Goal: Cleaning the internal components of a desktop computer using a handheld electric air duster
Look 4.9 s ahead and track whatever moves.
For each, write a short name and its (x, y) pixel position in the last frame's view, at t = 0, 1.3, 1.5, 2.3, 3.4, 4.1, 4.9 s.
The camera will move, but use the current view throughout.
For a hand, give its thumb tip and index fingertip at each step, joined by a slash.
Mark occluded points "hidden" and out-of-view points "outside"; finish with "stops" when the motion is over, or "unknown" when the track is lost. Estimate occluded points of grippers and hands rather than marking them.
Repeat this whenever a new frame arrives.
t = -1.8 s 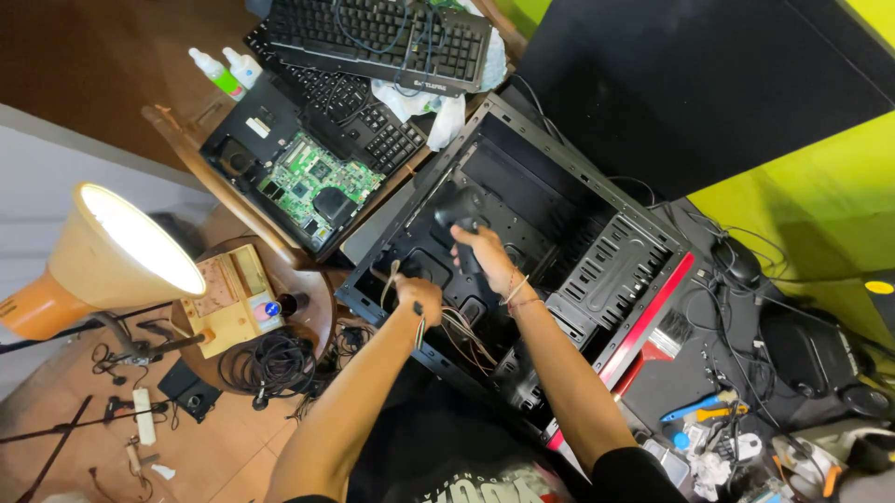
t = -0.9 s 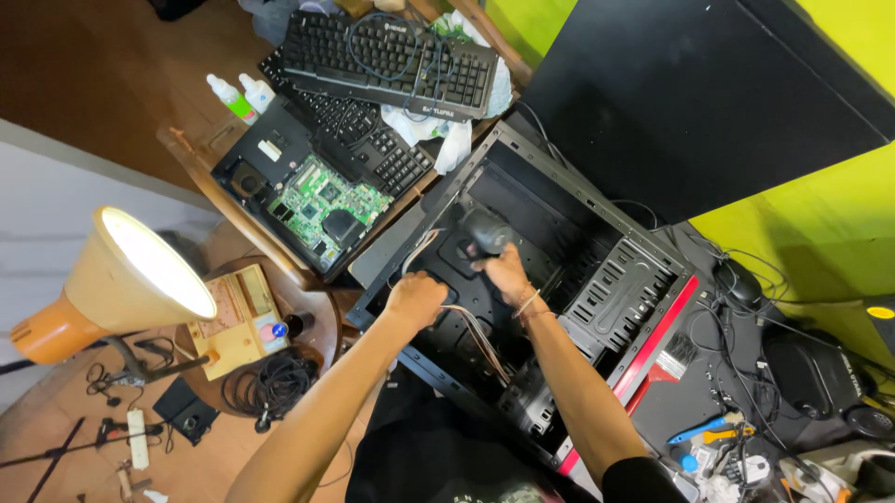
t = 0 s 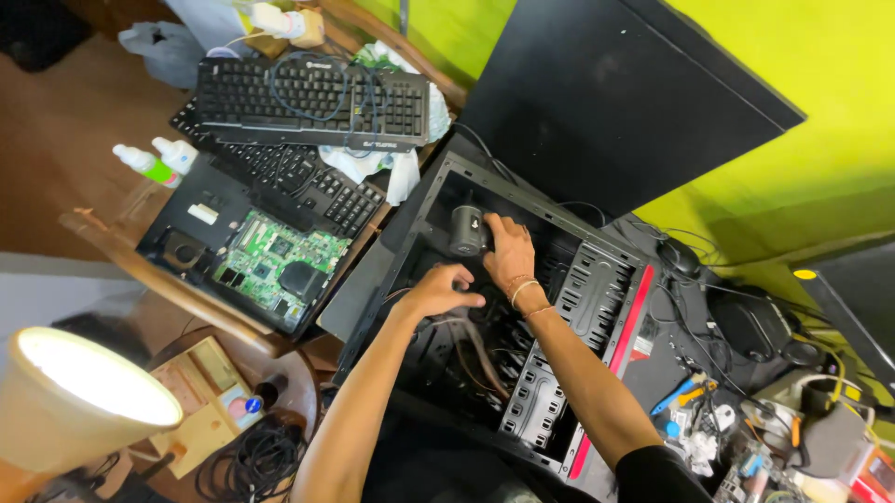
dark grey handheld electric air duster: (471, 233) (488, 304) (491, 324) (489, 365) (438, 345) (457, 237) (495, 264)
left hand: (481, 305)/(469, 282) (453, 278)/(454, 276) (468, 288)/(465, 290) (467, 329)/(459, 337) (423, 309)/(433, 302) (435, 275)/(432, 255) (478, 270)/(477, 256)
right hand: (494, 253)/(485, 220) (501, 306)/(507, 309) (504, 331)/(509, 330) (496, 369)/(502, 363) (434, 364)/(428, 350) (442, 265)/(465, 237) (516, 263)/(517, 257)

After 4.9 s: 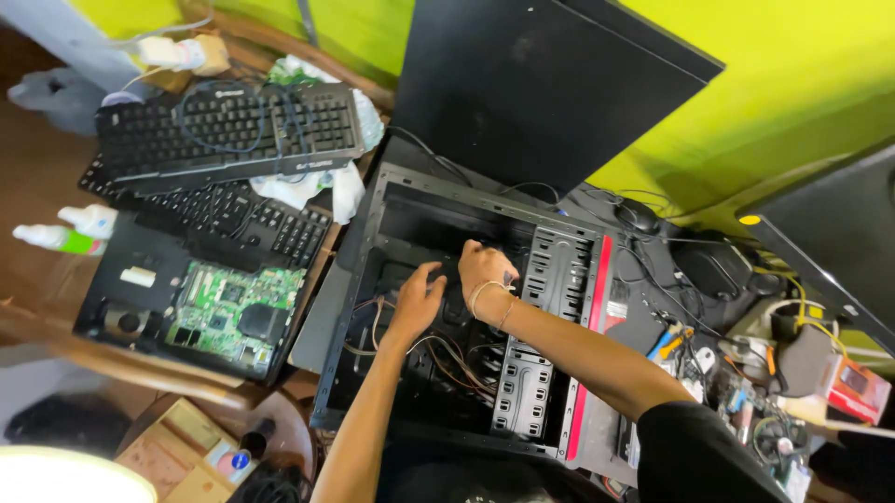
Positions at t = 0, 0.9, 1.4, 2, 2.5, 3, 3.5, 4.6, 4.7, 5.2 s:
dark grey handheld electric air duster: (461, 265) (461, 302) (475, 384) (400, 334) (425, 283) (407, 361) (430, 391) (542, 328) (546, 325) (559, 258)
bundle of thin multicolored wires: (417, 340) (417, 340) (411, 335) (402, 361) stops
left hand: (444, 279)/(441, 265) (434, 313)/(430, 307) (434, 365)/(434, 361) (380, 391)/(377, 343) (390, 367)/(386, 328) (353, 359)/(357, 335) (394, 386)/(389, 367) (532, 372)/(514, 353) (532, 370)/(515, 351) (518, 341)/(508, 330)
right hand: (482, 260)/(482, 255) (472, 307)/(476, 296) (481, 357)/(482, 348) (423, 358)/(410, 323) (407, 316)/(414, 291) (422, 399)/(403, 376) (467, 408)/(456, 397) (577, 336)/(566, 322) (579, 325)/(568, 310) (597, 261)/(590, 249)

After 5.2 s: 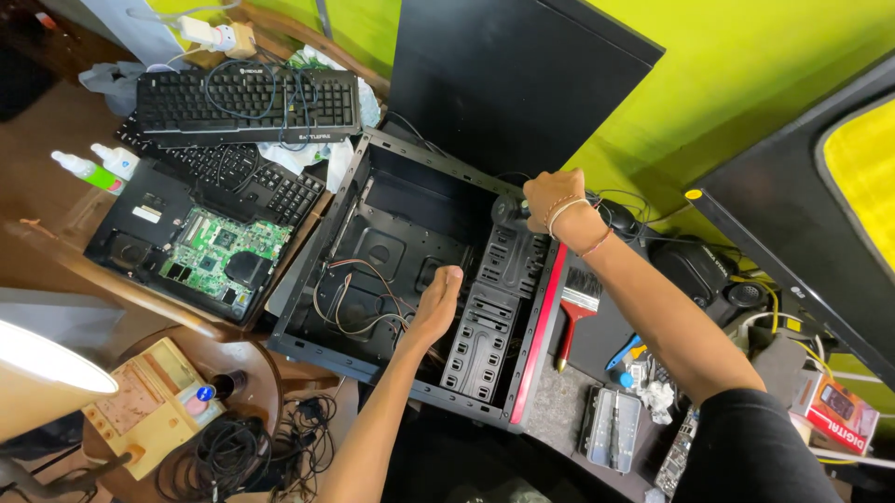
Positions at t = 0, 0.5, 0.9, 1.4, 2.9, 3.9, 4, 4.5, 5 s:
dark grey handheld electric air duster: (512, 211) (431, 227) (447, 211) (418, 260) (383, 314) (391, 285) (396, 301) (439, 322) (420, 353)
left hand: (457, 269)/(458, 273) (399, 256)/(397, 250) (408, 259)/(403, 254) (384, 257)/(382, 254) (370, 280)/(372, 276) (394, 289)/(369, 262) (411, 297)/(371, 263) (465, 331)/(420, 290) (413, 349)/(396, 318)
right hand: (545, 213)/(542, 206) (455, 226)/(453, 222) (467, 218)/(469, 220) (429, 258)/(434, 255) (396, 305)/(395, 317) (403, 281)/(393, 293) (398, 296)/(391, 294) (440, 347)/(441, 318) (420, 371)/(428, 338)

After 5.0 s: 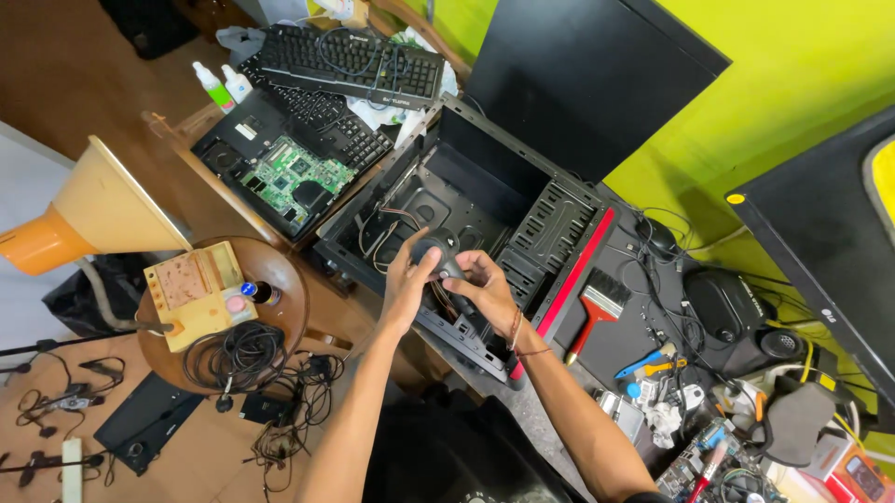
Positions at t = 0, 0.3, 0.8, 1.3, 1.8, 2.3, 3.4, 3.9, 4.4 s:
dark grey handheld electric air duster: (442, 265) (400, 261) (428, 232) (424, 233) (410, 231) (420, 220) (454, 206) (462, 218) (443, 246)
left hand: (439, 247)/(429, 230) (390, 248)/(389, 231) (328, 232)/(355, 230) (367, 240)/(363, 226) (368, 206)/(379, 206) (396, 199)/(414, 195) (397, 187)/(411, 181) (398, 192)/(405, 191) (387, 208)/(397, 205)
right hand: (438, 284)/(451, 261) (409, 281)/(419, 271) (444, 239)/(413, 245) (441, 238)/(408, 248) (425, 226)/(384, 259) (408, 261)/(396, 256) (476, 227)/(414, 232) (492, 241)/(438, 258) (449, 269)/(424, 283)

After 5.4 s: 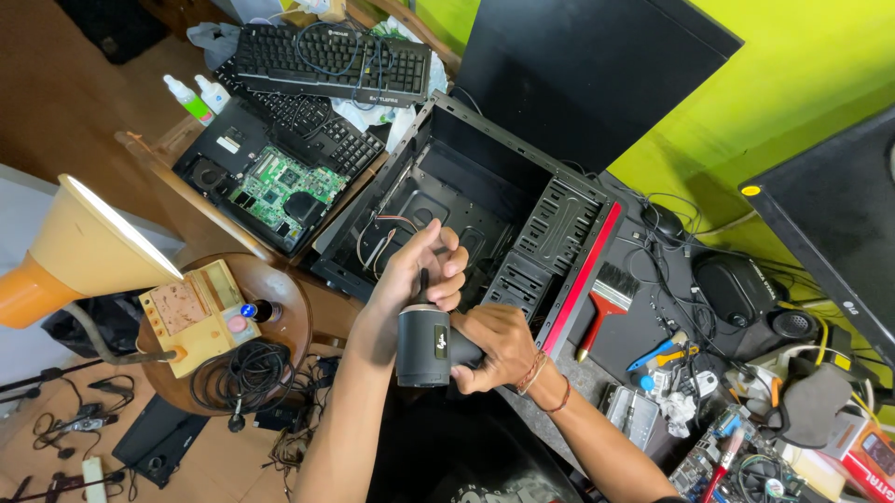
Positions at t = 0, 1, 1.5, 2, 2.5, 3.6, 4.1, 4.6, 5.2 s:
dark grey handheld electric air duster: (434, 345) (459, 274) (458, 185) (422, 271) (495, 184) (534, 254) (521, 202) (473, 174) (445, 165)
left hand: (433, 221)/(454, 244) (392, 251)/(422, 247) (386, 218)/(396, 216) (371, 214)/(382, 212) (447, 234)/(453, 231) (481, 274)/(485, 265) (488, 282)/(489, 272) (427, 255)/(430, 244) (390, 224)/(398, 217)
right hand: (451, 372)/(446, 328) (483, 277)/(452, 306) (446, 181)/(433, 198) (427, 277)/(445, 284) (507, 212)/(517, 201) (557, 265)/(566, 264) (537, 231)/(537, 217) (457, 203)/(464, 202) (435, 172)/(431, 180)

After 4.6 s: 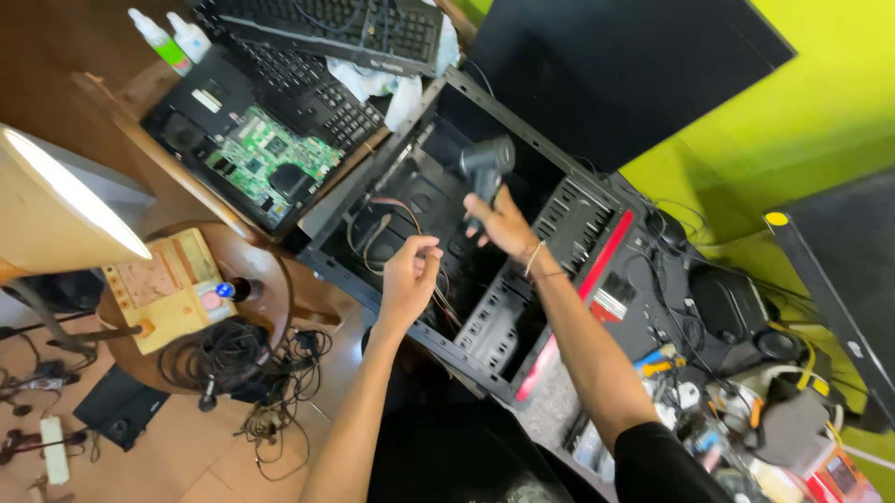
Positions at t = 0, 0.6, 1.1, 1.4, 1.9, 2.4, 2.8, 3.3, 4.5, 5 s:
dark grey handheld electric air duster: (487, 169) (455, 154) (437, 206) (448, 231) (475, 263) (405, 340) (320, 417) (456, 377) (501, 374) (461, 334)
left hand: (431, 257)/(435, 245) (392, 218)/(400, 210) (396, 212)/(399, 208) (426, 249)/(424, 239) (455, 299)/(451, 286) (363, 353)/(364, 339) (288, 428)/(294, 411) (406, 412)/(407, 397) (405, 388)/(404, 381) (399, 387)/(400, 381)
right hand: (467, 200)/(474, 198) (444, 160)/(438, 168) (441, 241)/(452, 236) (453, 250)/(455, 249) (484, 272)/(479, 278) (417, 358)/(409, 355) (329, 432)/(328, 433) (455, 382)/(449, 384) (486, 384)/(489, 388) (453, 336)/(455, 340)

